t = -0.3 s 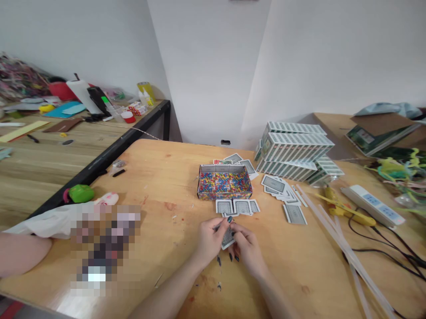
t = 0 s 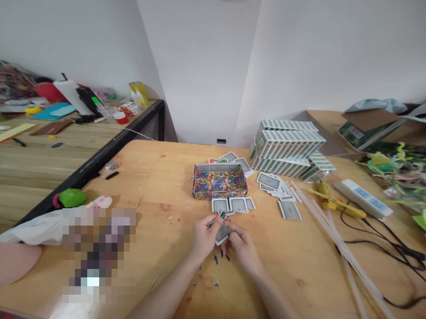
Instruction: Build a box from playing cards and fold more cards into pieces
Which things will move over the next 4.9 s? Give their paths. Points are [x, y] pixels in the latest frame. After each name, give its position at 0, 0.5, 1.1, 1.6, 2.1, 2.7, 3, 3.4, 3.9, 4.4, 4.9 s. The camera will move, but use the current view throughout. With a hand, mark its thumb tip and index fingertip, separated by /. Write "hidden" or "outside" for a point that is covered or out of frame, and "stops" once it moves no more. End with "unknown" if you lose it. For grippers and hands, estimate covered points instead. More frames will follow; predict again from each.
folded playing card: [222, 233] [223, 231] [220, 228] [232, 223] [236, 224] [236, 218] [232, 221] [234, 219] [236, 220] [234, 231] [219, 207]
left hand: [223, 216]/[228, 219] [223, 219]/[227, 222] [219, 213]/[223, 216] [227, 224]/[232, 224] [228, 231]/[233, 227] [223, 224]/[225, 212] [226, 224]/[229, 223] [226, 229]/[233, 222] [225, 229]/[233, 217] [232, 229]/[230, 225] [216, 219]/[218, 207]
right hand: [227, 235]/[216, 230] [225, 225]/[218, 228] [225, 227]/[217, 225] [238, 223]/[232, 223] [246, 225]/[239, 224] [246, 216]/[243, 217] [238, 224]/[231, 222] [240, 223]/[234, 221] [243, 221]/[237, 215] [239, 217]/[237, 223] [245, 215]/[240, 204]

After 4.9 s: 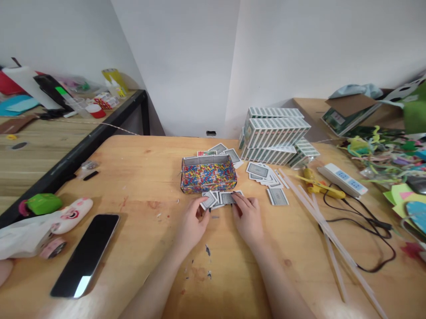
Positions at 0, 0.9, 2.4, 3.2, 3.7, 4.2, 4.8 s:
red diamonds playing card: hidden hidden hidden [252, 175] [230, 207] [218, 218] [210, 213]
left hand: [206, 212]/[208, 200] [204, 209]/[207, 200] [212, 214]/[210, 200] [210, 212]/[211, 204] [223, 229]/[218, 200] [227, 244]/[214, 195] [219, 226]/[214, 200]
right hand: [235, 205]/[230, 195] [244, 201]/[241, 196] [259, 184]/[258, 173] [258, 182]/[254, 184] [235, 210]/[237, 210] [221, 222]/[220, 223] [211, 231]/[215, 215]

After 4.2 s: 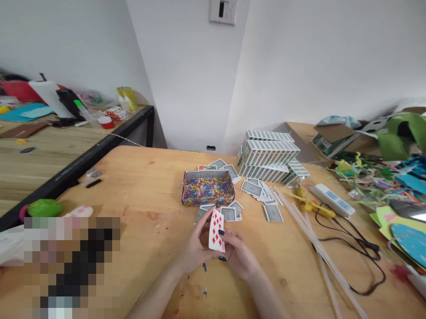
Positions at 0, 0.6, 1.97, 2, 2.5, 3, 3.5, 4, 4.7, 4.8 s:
red diamonds playing card: [217, 230] [210, 225] [217, 232] [217, 231] [219, 228] [218, 231] [218, 233] stops
left hand: [225, 256]/[214, 209] [218, 239]/[214, 213] [213, 229]/[213, 233] [213, 229]/[213, 233] [212, 228]/[215, 221] [213, 230]/[217, 227] [215, 230]/[218, 231] [214, 232]/[215, 237] [214, 233]/[212, 241] [214, 233]/[212, 240]
right hand: [220, 235]/[219, 236] [211, 244]/[214, 228] [223, 228]/[221, 227] [223, 228]/[222, 226] [222, 229]/[221, 231] [222, 231]/[221, 234] [222, 231]/[224, 237] stops

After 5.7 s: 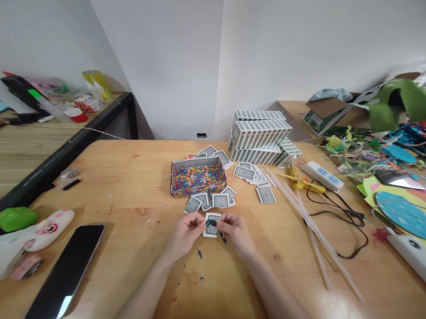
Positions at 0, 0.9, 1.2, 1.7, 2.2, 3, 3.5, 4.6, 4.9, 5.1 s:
red diamonds playing card: [212, 224] [215, 227] [215, 228] [214, 215] [210, 223] [211, 230] [214, 233] [214, 232] stops
left hand: [208, 223]/[204, 230] [209, 226]/[204, 233] [209, 226]/[205, 233] [206, 223]/[213, 217] [207, 217]/[210, 219] [208, 220]/[208, 231] [209, 223]/[208, 235] [211, 223]/[206, 235] stops
right hand: [214, 222]/[221, 227] [217, 222]/[223, 228] [217, 221]/[221, 226] [218, 216]/[221, 209] [211, 224]/[217, 221] [214, 218]/[215, 226] [216, 221]/[221, 228] [216, 217]/[224, 233] [215, 218]/[219, 232] [215, 218]/[218, 232]

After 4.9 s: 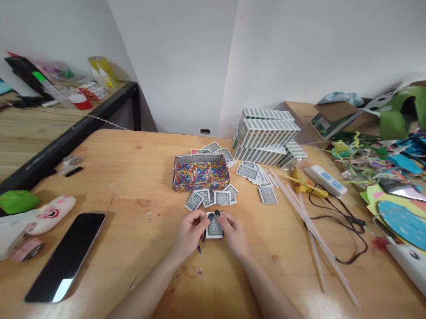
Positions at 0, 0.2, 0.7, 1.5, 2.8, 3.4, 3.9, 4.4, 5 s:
red diamonds playing card: [214, 226] [214, 226] [211, 222] [210, 220] [210, 216] [216, 209] [216, 210] [214, 209] [214, 214]
left hand: [212, 217]/[206, 227] [213, 217]/[206, 227] [208, 216]/[202, 225] [207, 214]/[201, 225] [205, 211]/[203, 219] [213, 218]/[209, 229] [209, 218]/[208, 231] [214, 223]/[213, 238] [208, 217]/[212, 214]
right hand: [217, 214]/[220, 228] [217, 215]/[218, 228] [216, 215]/[216, 236] [216, 216]/[208, 238] [213, 217]/[213, 243] [219, 210]/[215, 233] [218, 212]/[216, 238] [222, 209]/[220, 212] [221, 216]/[214, 214]

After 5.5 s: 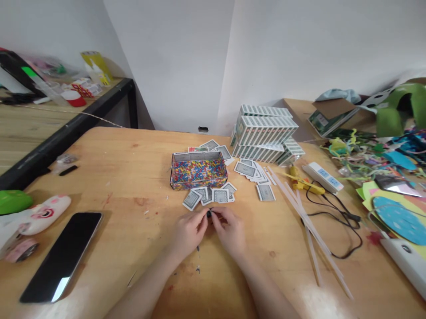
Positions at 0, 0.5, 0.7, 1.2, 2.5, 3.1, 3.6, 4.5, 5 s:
red diamonds playing card: [210, 214] [213, 213] [214, 211] [217, 210] [207, 223] [207, 223] [200, 214] [191, 199] [201, 200]
left hand: [205, 218]/[212, 211] [205, 221]/[214, 210] [206, 223]/[214, 208] [210, 222]/[216, 207] [204, 212]/[205, 217] [204, 212]/[206, 216] [192, 204]/[193, 207] [189, 201]/[184, 189] [203, 211]/[205, 198]
right hand: [215, 215]/[210, 212] [220, 213]/[214, 212] [221, 211]/[215, 211] [225, 208]/[222, 208] [212, 223]/[206, 219] [211, 221]/[206, 219] [212, 224]/[203, 221] [225, 209]/[221, 195] [225, 207]/[218, 199]

